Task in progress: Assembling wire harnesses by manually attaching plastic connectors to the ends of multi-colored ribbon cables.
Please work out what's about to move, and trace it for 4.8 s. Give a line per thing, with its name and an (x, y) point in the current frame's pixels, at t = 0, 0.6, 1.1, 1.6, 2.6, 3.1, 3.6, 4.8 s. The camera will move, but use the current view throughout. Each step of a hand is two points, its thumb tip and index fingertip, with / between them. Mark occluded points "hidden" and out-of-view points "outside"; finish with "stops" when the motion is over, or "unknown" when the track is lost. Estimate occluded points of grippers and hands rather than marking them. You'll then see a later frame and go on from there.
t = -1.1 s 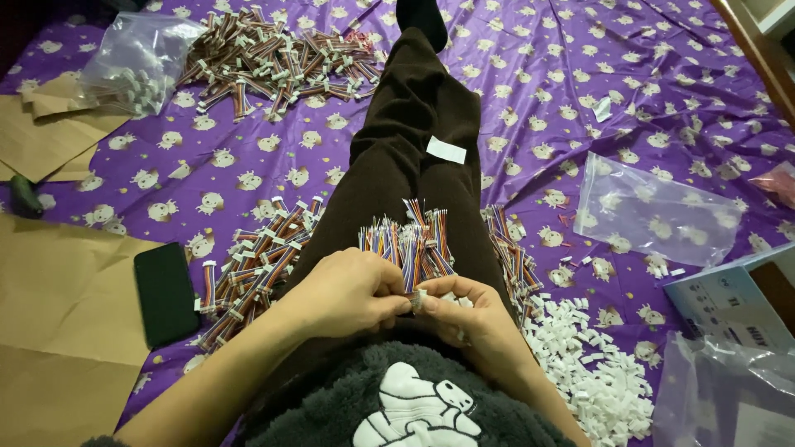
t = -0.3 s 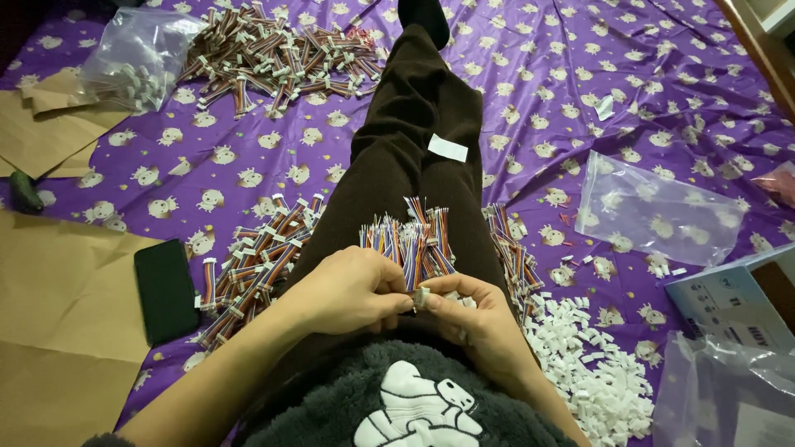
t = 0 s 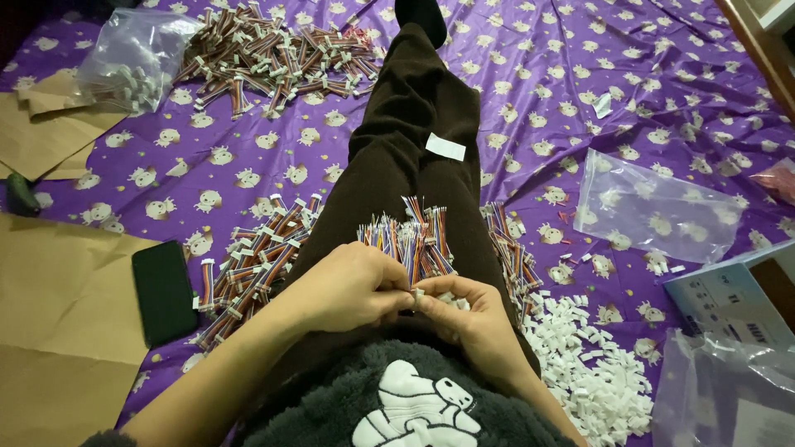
handful of white plastic connectors: (456, 303) (464, 307) (462, 307) (458, 296) (449, 298) (486, 298) (473, 304) hidden
left hand: (410, 299)/(399, 312) (410, 281)/(388, 306) (412, 286)/(396, 308) (414, 290)/(391, 315) (408, 291)/(384, 314) (331, 237)/(325, 221) (416, 286)/(401, 273) (426, 279)/(438, 286)
right hand: (419, 299)/(417, 293) (425, 293)/(416, 287) (424, 296)/(416, 291) (427, 289)/(421, 284) (417, 292)/(411, 286) (500, 251)/(465, 257) (464, 263)/(447, 261) (418, 291)/(429, 324)

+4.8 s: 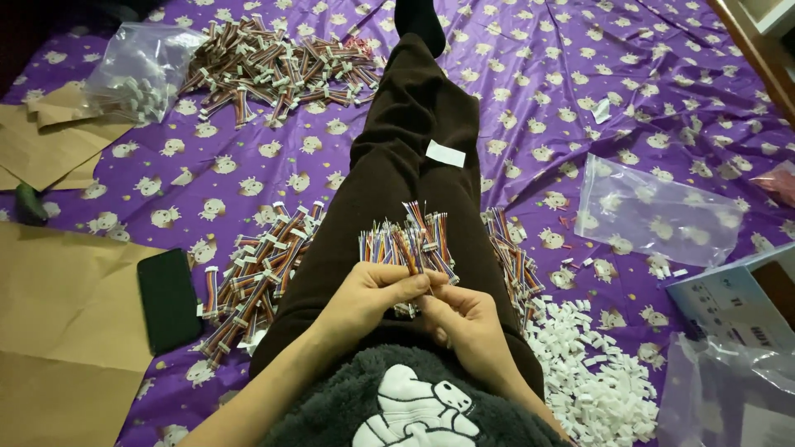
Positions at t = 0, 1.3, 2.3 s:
multi-colored ribbon cable: (411, 258) (419, 294) (428, 310)
left hand: (427, 283)/(440, 290) (438, 288)/(443, 304) (425, 318)/(426, 333)
right hand: (420, 296)/(431, 328) (447, 266)/(429, 276) (428, 307)/(411, 298)

